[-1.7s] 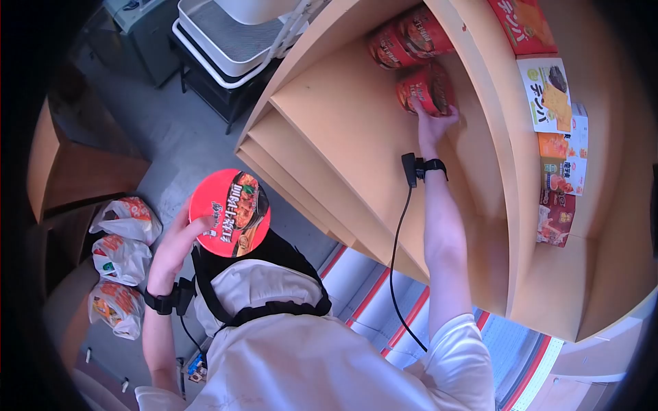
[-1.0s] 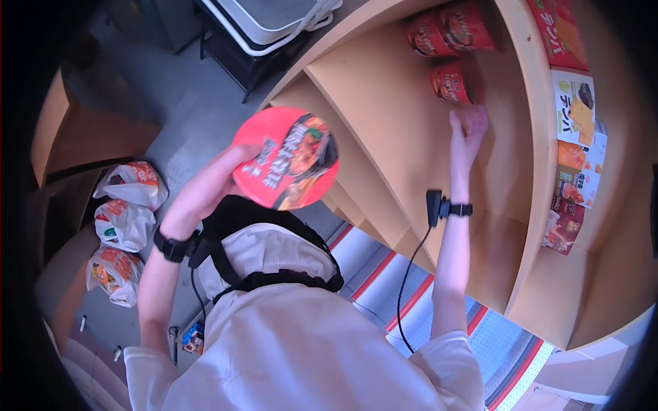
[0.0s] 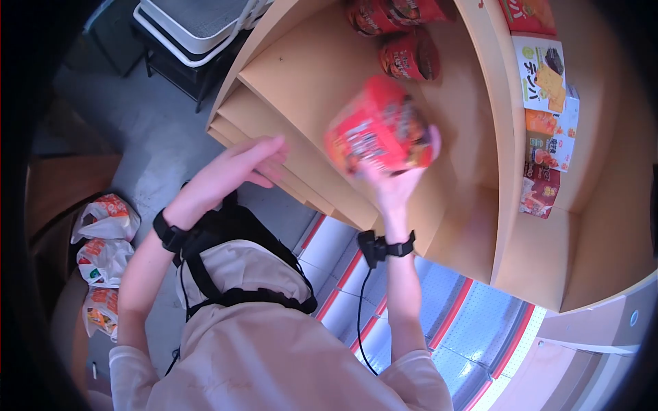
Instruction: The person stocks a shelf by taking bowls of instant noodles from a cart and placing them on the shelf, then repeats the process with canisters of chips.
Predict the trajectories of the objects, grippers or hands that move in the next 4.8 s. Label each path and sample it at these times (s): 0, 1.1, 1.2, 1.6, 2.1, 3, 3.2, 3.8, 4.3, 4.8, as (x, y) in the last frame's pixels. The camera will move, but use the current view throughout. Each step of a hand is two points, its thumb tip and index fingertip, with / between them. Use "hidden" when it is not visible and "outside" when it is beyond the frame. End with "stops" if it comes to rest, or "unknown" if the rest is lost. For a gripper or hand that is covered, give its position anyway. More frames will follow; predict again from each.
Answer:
red instant noodle bowl: (378, 130) (435, 56) (426, 61) hidden hidden (443, 146) hidden hidden hidden hidden
left hand: (275, 134)/(286, 147) (153, 243)/(155, 246) (151, 232)/(151, 234) (117, 198)/(116, 201) (132, 223)/(132, 225) (167, 278)/(164, 274) (159, 302)/(157, 299) (168, 317)/(167, 312) (161, 306)/(162, 304) (149, 306)/(150, 304)
right hand: (356, 163)/(429, 125) (429, 84)/(458, 83) (421, 93)/(448, 86) (399, 95)/(409, 86) (363, 202)/(369, 190) (209, 358)/(212, 352) (197, 373)/(199, 368) (198, 346)/(202, 345) (225, 346)/(232, 354) (242, 344)/(244, 350)

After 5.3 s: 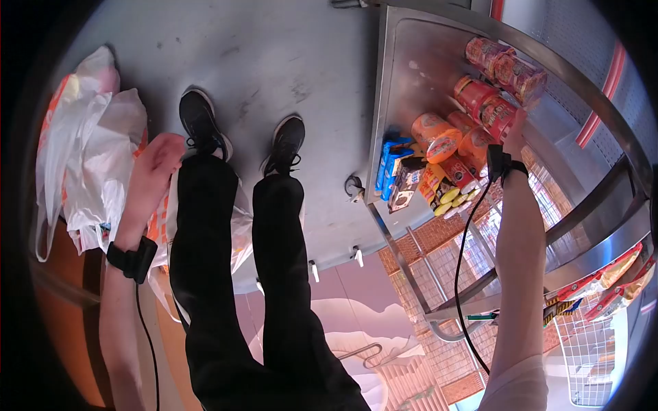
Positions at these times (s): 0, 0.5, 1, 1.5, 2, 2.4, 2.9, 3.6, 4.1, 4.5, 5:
red instant noodle bowl: (498, 116) (500, 116) (494, 119) (408, 108) (231, 111) (212, 135) (261, 119) (253, 127) outside hidden hidden
red instant noodle bowl: (472, 95) (472, 95) (472, 95) (472, 95) (472, 95) (472, 95) (474, 94) (462, 93) (402, 127) hidden hidden
left hand: (177, 148)/(182, 142) (184, 153)/(188, 147) (182, 149)/(187, 139) (256, 115)/(254, 102) (205, 93)/(209, 75) (179, 138)/(180, 105) (234, 118)/(234, 97) (221, 135)/(211, 97) unknown
right hand: (520, 107)/(517, 124) (523, 108)/(515, 118) (514, 115)/(503, 133) (423, 125)/(443, 120) (203, 162)/(241, 130) (434, 97)/(449, 110) (487, 88)/(501, 114) (472, 83)/(484, 108) (433, 147)/(454, 134) unknown

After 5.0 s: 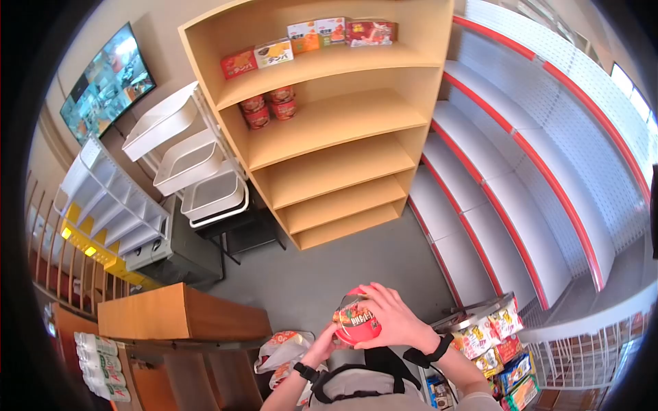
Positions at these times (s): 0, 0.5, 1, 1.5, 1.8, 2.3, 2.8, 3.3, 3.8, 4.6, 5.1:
red instant noodle bowl: (345, 333) (349, 266) (325, 174) (319, 147) (322, 133) (332, 130) (311, 149) (300, 173) (299, 172) (298, 170) (298, 150)
red instant noodle bowl: (359, 316) (360, 230) (343, 147) (333, 126) (340, 122) (340, 108) (326, 99) (313, 99) stops
left hand: (338, 323)/(344, 319) (337, 259)/(346, 259) (318, 172)/(323, 174) (313, 150)/(317, 157) (318, 136)/(319, 144) (334, 134)/(324, 143) (305, 157)/(298, 163) (294, 181)/(291, 189) (293, 181)/(290, 188) (294, 180)/(292, 188) (287, 161)/(291, 165)
right hand: (360, 345)/(361, 306) (373, 263)/(360, 221) (348, 149)/(366, 136) (336, 126)/(355, 115) (348, 131)/(359, 115) (341, 121)/(344, 109) (333, 100)/(332, 94) (318, 99)/(317, 95) (320, 101)/(317, 96) (323, 101)/(320, 97) (330, 118)/(326, 109)

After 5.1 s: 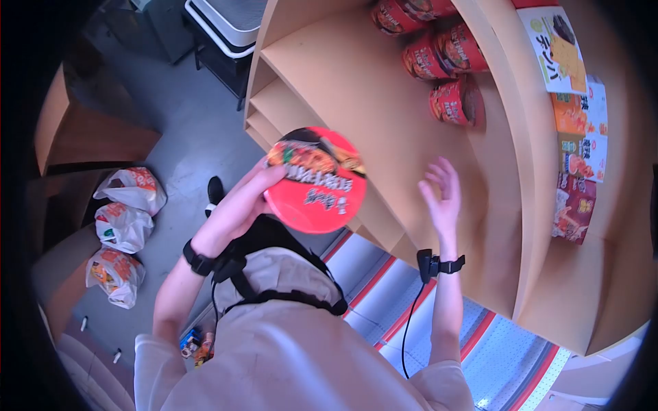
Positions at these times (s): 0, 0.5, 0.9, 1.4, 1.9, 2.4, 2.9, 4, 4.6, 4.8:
red instant noodle bowl: (315, 180) (387, 190) (484, 154) (490, 109) (483, 100) (482, 103) (480, 105) hidden hidden hidden
left hand: (277, 166)/(287, 156) (357, 143)/(367, 162) (277, 182)/(279, 179) (188, 258)/(186, 263) (194, 258)/(195, 260) (180, 218)/(177, 218) (172, 162)/(169, 161) (143, 295)/(143, 293) (170, 287)/(171, 286) (166, 284)/(169, 283)
right hand: (422, 181)/(441, 159) (354, 231)/(385, 182) (477, 165)/(494, 154) (486, 107)/(507, 103) (479, 112)/(493, 109) (475, 203)/(477, 198) (237, 318)/(238, 317) (180, 341)/(184, 341) (234, 331)/(239, 338) (250, 336)/(253, 349)

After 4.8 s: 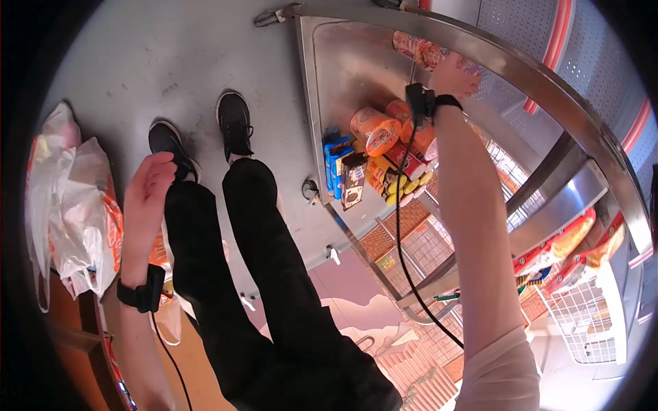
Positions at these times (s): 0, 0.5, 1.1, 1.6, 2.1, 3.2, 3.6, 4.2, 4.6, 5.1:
purple instant noodle bowl: (455, 68) (449, 62) (349, 85) (203, 106) (162, 151) hidden hidden hidden hidden hidden
purple instant noodle bowl: (413, 47) (413, 47) (413, 47) (413, 47) (411, 48) (189, 271) hidden hidden hidden hidden
left hand: (166, 173)/(170, 159) (166, 156)/(171, 144) (201, 142)/(185, 110) (190, 120)/(165, 103) (148, 169)/(128, 149) unknown
right hand: (456, 50)/(475, 78) (455, 48)/(470, 74) (347, 99)/(386, 89) (253, 133)/(278, 84) (419, 42)/(432, 39) (216, 264)/(261, 133) unknown

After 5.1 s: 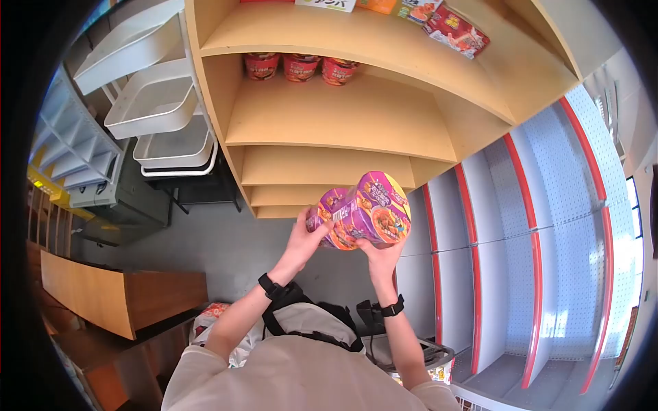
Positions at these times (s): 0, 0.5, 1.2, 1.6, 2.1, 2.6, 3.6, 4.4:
purple instant noodle bowl: (331, 218) (312, 175) (305, 169) (317, 178) (333, 145) (356, 130) (385, 60) hidden
purple instant noodle bowl: (376, 210) (345, 148) (377, 82) (372, 75) (370, 81) stops
left hand: (330, 222)/(312, 208) (315, 180)/(289, 167) (294, 173)/(279, 175) (306, 185)/(298, 187) (312, 147)/(321, 152) (339, 126)/(343, 134) (286, 290)/(293, 291) (230, 275)/(234, 278)
right hand: (357, 238)/(397, 212) (345, 173)/(373, 156) (377, 86)/(384, 76) (370, 79)/(378, 68) (379, 98)/(386, 81) (365, 156)/(372, 107) (391, 62)/(390, 53) (406, 140)/(407, 136)

